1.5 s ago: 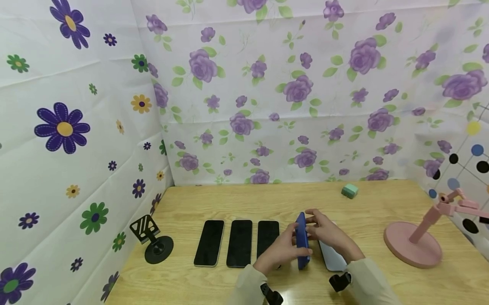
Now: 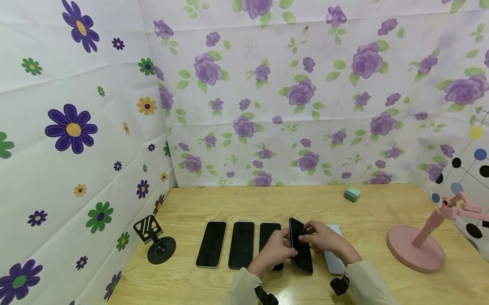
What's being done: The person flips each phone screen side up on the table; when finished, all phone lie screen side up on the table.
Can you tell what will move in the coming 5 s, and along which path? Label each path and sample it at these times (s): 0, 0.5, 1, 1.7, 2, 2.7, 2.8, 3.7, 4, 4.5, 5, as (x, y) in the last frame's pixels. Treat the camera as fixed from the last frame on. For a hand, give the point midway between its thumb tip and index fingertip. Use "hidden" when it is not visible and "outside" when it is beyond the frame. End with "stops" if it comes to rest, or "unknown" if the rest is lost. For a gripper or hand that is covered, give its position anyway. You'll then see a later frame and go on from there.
left hand: (294, 242) (288, 232) (286, 232) (287, 233) (288, 232) (307, 228) (310, 228) (335, 250) (335, 252) stops
right hand: (297, 230) (300, 230) (300, 230) (301, 231) (301, 230) (314, 216) (316, 215) (327, 219) stops

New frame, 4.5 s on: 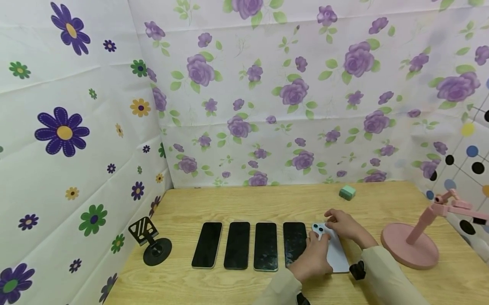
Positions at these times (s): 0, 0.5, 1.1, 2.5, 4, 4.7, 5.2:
left hand: (328, 252) (328, 253) (327, 253) (325, 234) (323, 238) (313, 234) (312, 235)
right hand: (320, 218) (320, 217) (325, 215) (327, 215) (318, 227) (321, 233) (322, 235)

